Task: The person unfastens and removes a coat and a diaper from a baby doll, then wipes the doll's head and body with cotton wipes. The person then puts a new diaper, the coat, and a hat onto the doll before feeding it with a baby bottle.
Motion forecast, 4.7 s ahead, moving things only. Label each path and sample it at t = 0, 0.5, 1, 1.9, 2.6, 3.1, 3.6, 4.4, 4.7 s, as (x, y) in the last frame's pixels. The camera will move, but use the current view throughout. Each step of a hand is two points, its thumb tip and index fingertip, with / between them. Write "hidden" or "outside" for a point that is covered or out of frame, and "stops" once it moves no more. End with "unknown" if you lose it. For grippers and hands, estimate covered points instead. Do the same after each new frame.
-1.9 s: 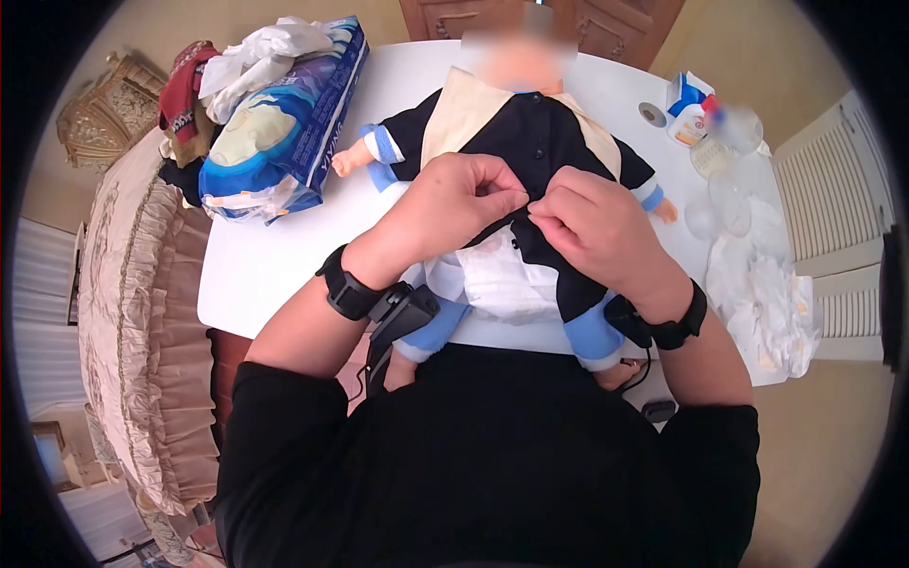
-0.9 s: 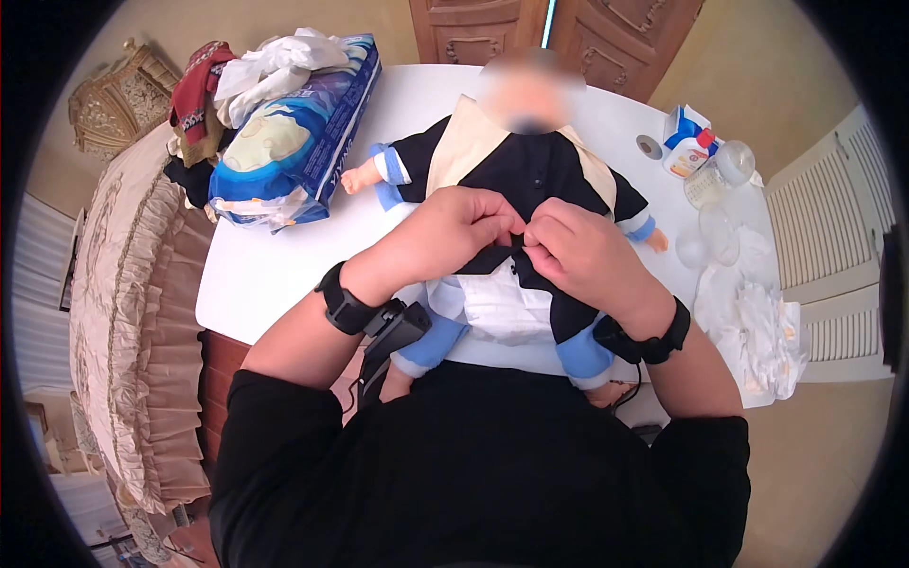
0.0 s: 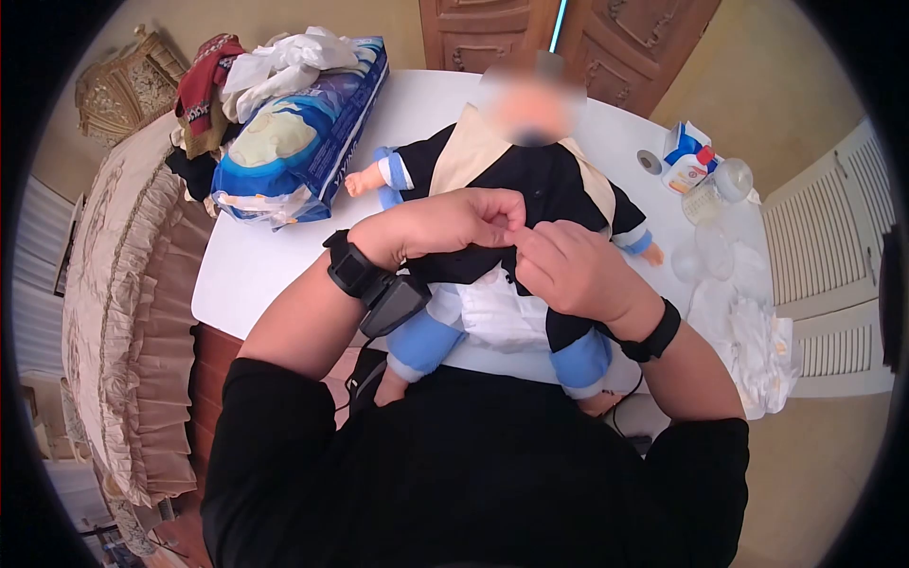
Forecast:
baby doll: (517, 206) (517, 206) (517, 206) (517, 206) (517, 206) (521, 214) (517, 215) (526, 194) (525, 184)
black coat with cream collar: (531, 196) (521, 213) (527, 210) (542, 205) (514, 202) (520, 219) (519, 216) (527, 194) (531, 183)
left hand: (514, 241)/(517, 240) (482, 183)/(477, 178) (444, 136)/(451, 139) (523, 188)/(547, 191) (516, 270)/(534, 257) (444, 204)/(454, 213) (475, 193)/(479, 197) (500, 186)/(477, 173) (505, 200)/(480, 175)
right hand: (528, 266)/(535, 266) (584, 199)/(600, 171) (617, 171)/(620, 179) (523, 287)/(519, 255) (532, 262)/(525, 208) (610, 207)/(588, 227) (572, 165)/(549, 179) (559, 153)/(547, 168) (570, 158)/(554, 169)

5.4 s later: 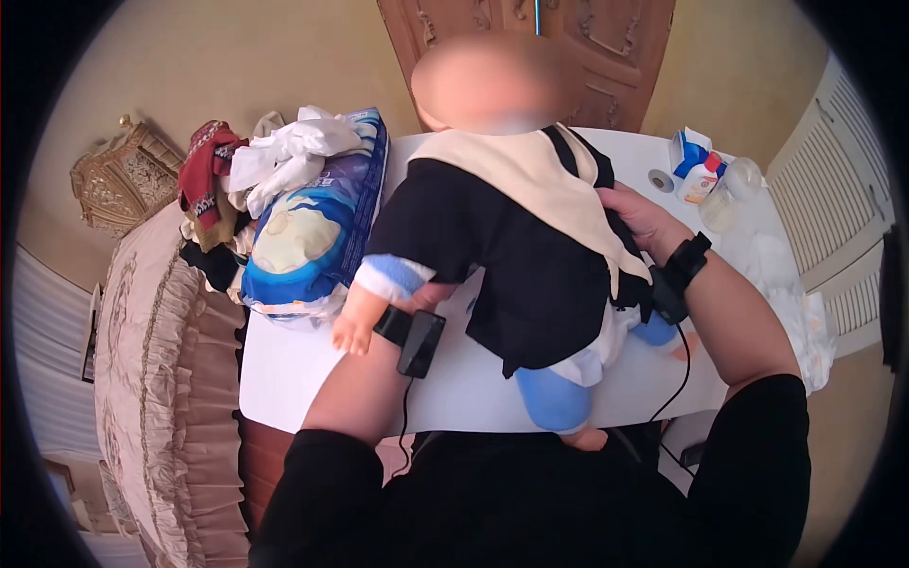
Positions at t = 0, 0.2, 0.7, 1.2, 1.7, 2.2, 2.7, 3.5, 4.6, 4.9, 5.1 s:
baby doll: (528, 234) (509, 238) (491, 265) (474, 317) (491, 312) (492, 321) (491, 326) (492, 323) (508, 327) stops
black coat with cream collar: (540, 241) (523, 246) (505, 271) (487, 325) (508, 324) (500, 336) (513, 348) (515, 346) (528, 355) stops
blue baby hat with white brim: hidden hidden hidden hidden hidden hidden hidden (485, 171) (499, 153) (495, 149) (490, 97)
left hand: (439, 259)/(443, 233) (432, 188)/(435, 165) (408, 135)/(415, 134) (430, 199)/(437, 205) (376, 187)/(387, 190) (373, 186)/(386, 188) (374, 187)/(387, 185) (369, 184)/(385, 176) (456, 125)/(482, 114) (467, 155)/(496, 141) (466, 171)/(497, 154)
right hand: (580, 194)/(559, 185) (551, 199)/(527, 183) (546, 239)/(559, 188) (570, 393)/(597, 287) (623, 397)/(610, 308) (552, 393)/(522, 291) (571, 238)/(555, 212) (487, 180)/(485, 173) (503, 151)/(473, 125) (520, 145)/(512, 129) (516, 62)/(506, 69)

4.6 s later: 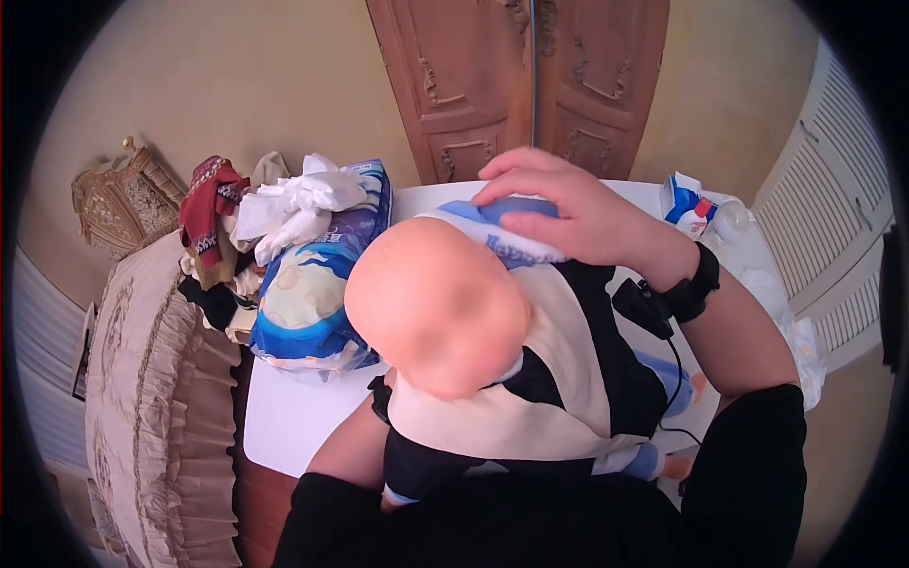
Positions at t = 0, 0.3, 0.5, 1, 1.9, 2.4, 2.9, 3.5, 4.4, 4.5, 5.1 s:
baby doll: (518, 390) (520, 397) (519, 394) (508, 397) (482, 394) (489, 393) (494, 389) (518, 381) (526, 396) (526, 395) (530, 388)
black coat with cream collar: (537, 415) (542, 418) (541, 417) (525, 424) (501, 425) (508, 421) (512, 418) (535, 407) (544, 417) (545, 415) (546, 407)
blue baby hat with white brim: (508, 227) (504, 221) (502, 173) (436, 196) (385, 239) (356, 289) (362, 281) (384, 262) (439, 266) (445, 260) (465, 250)
left hand: (472, 204)/(495, 192) (482, 234)/(508, 220) (482, 251)/(509, 232) (468, 279)/(496, 253) (455, 313)/(485, 271) (492, 301)/(502, 278) (404, 293)/(444, 263) (400, 275)/(447, 248) (434, 272)/(486, 245) (436, 263)/(493, 236) (457, 248)/(512, 234)
right hand: (513, 226)/(486, 201) (528, 218)/(519, 200) (526, 137)/(515, 140) (428, 201)/(429, 206) (416, 252)/(381, 224) (405, 294)/(403, 296) (440, 292)/(427, 284) (454, 285)/(419, 245) (500, 249)/(464, 232) (509, 220)/(469, 220) (563, 192)/(513, 211)

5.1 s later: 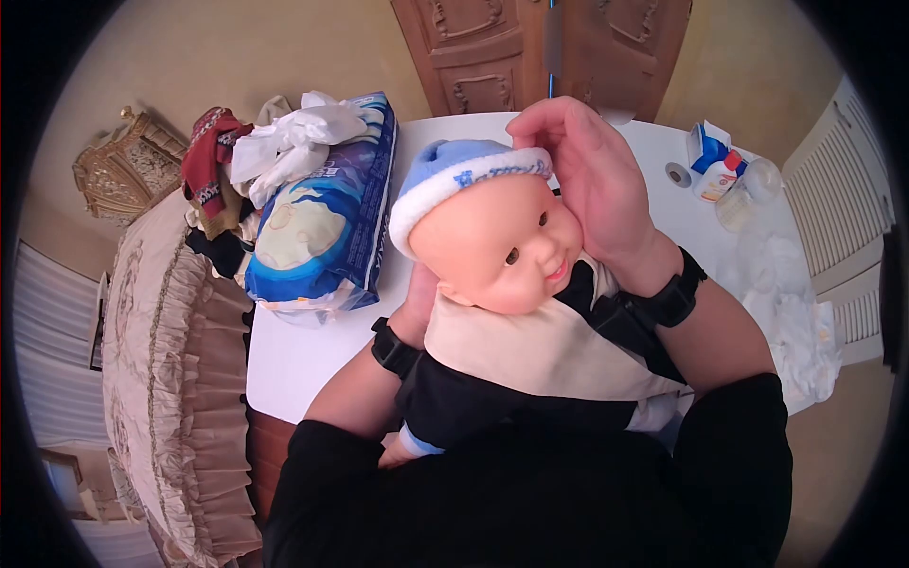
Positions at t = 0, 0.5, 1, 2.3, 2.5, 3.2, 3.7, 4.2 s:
baby doll: (533, 338) (526, 346) (518, 352) (547, 346) (546, 345) (540, 349) (553, 357) (553, 348)
black coat with cream collar: (550, 362) (538, 368) (527, 365) (565, 370) (565, 366) (553, 367) (563, 372) (573, 370)
blue baby hat with white brim: (457, 173) (423, 188) (391, 220) (463, 199) (468, 191) (400, 237) (406, 244) (465, 207)
left hand: (450, 173)/(519, 161) (440, 196)/(511, 180) (419, 202)/(498, 181) (468, 220)/(522, 205) (459, 224)/(507, 211) (458, 215)/(510, 208) (477, 225)/(519, 217) (494, 210)/(536, 188)
right hand: (576, 108)/(516, 129) (474, 230)/(452, 159) (461, 279)/(458, 255) (561, 183)/(547, 176) (564, 176)/(551, 178) (464, 247)/(455, 230) (449, 277)/(438, 251) (524, 132)/(495, 135)

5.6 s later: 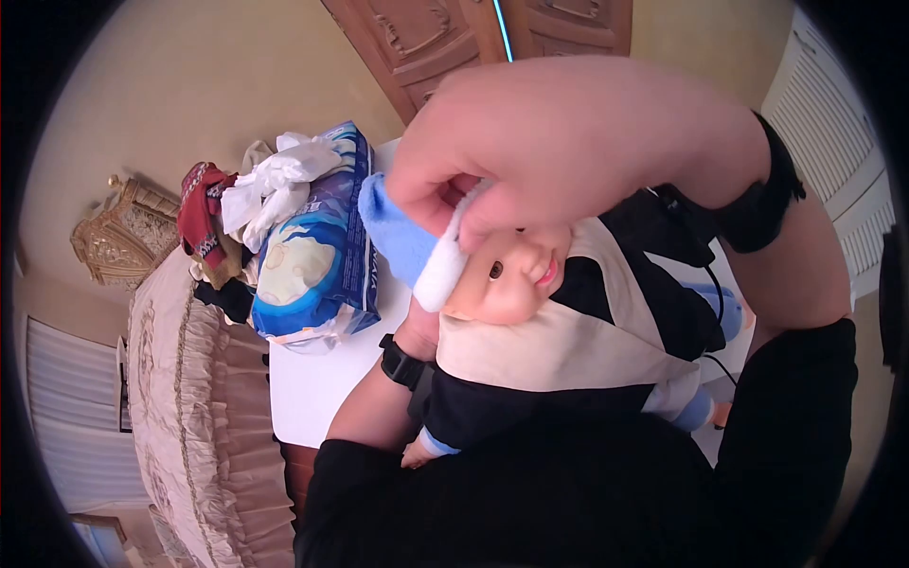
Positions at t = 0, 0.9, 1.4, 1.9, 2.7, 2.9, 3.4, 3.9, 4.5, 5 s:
baby doll: (554, 327) (555, 324) (557, 332) (557, 331) (566, 344) (582, 350) (537, 334) (554, 306) (556, 288) (559, 298)
black coat with cream collar: (578, 341) (581, 338) (581, 345) (580, 347) (594, 355) (613, 355) (566, 343) (568, 323) (572, 302) (575, 310)
blue baby hat with white brim: (409, 241) (424, 225) (421, 253) (424, 226) (405, 258) (427, 298) (384, 259) (406, 225) (427, 206) (427, 212)
left hand: (478, 221)/(510, 190) (467, 230)/(504, 200) (484, 234)/(516, 201) (473, 239)/(506, 211) (496, 255)/(513, 223) (527, 283)/(541, 240) (461, 268)/(472, 239) (465, 239)/(478, 204) (491, 215)/(504, 181) (489, 219)/(506, 190)
right hand: (472, 237)/(475, 214) (495, 225)/(465, 200) (463, 294)/(461, 265) (593, 166)/(599, 164) (626, 299)/(569, 227) (635, 287)/(580, 210) (643, 287)/(644, 206) (619, 355)/(576, 301) (621, 366)/(584, 300) (641, 367)/(604, 303)

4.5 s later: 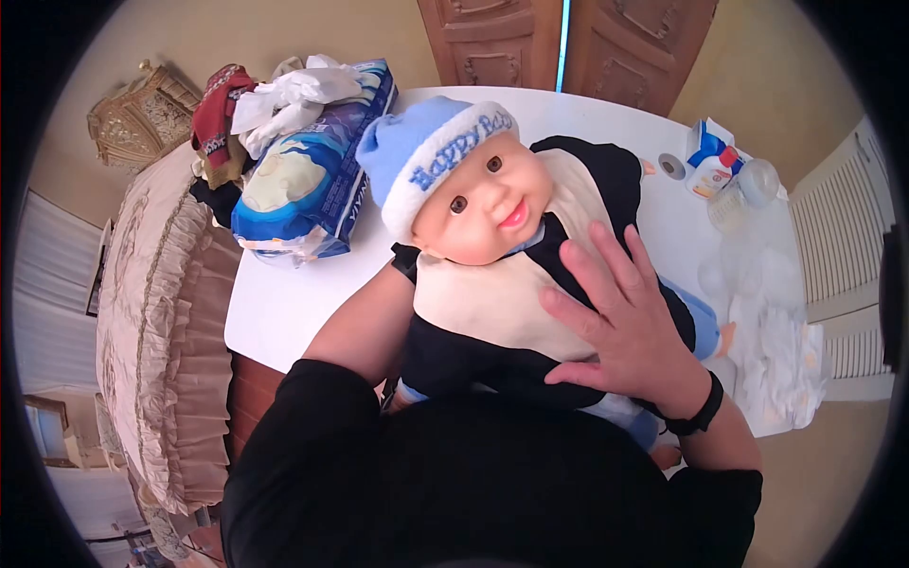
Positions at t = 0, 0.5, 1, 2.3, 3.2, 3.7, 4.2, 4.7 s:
baby doll: (525, 270) (526, 280) (547, 267) (538, 287) (540, 291) (547, 290) (534, 296) (547, 293)
black coat with cream collar: (537, 288) (538, 298) (555, 284) (549, 306) (557, 309) (563, 316) (542, 322) (552, 319)
blue baby hat with white brim: (423, 153) (422, 159) hidden (395, 150) (406, 165) (433, 167) (442, 170) (453, 169)
white cotton wipe: hidden hidden hidden (783, 281) (789, 263) (709, 199) (632, 267) (617, 300)
right hand: (563, 366)/(541, 283) (582, 372)/(557, 291) (576, 377)/(551, 305) (788, 258)/(791, 244) (814, 235)/(800, 219) (739, 185)/(736, 175) (672, 274)/(668, 230) (642, 309)/(636, 268)

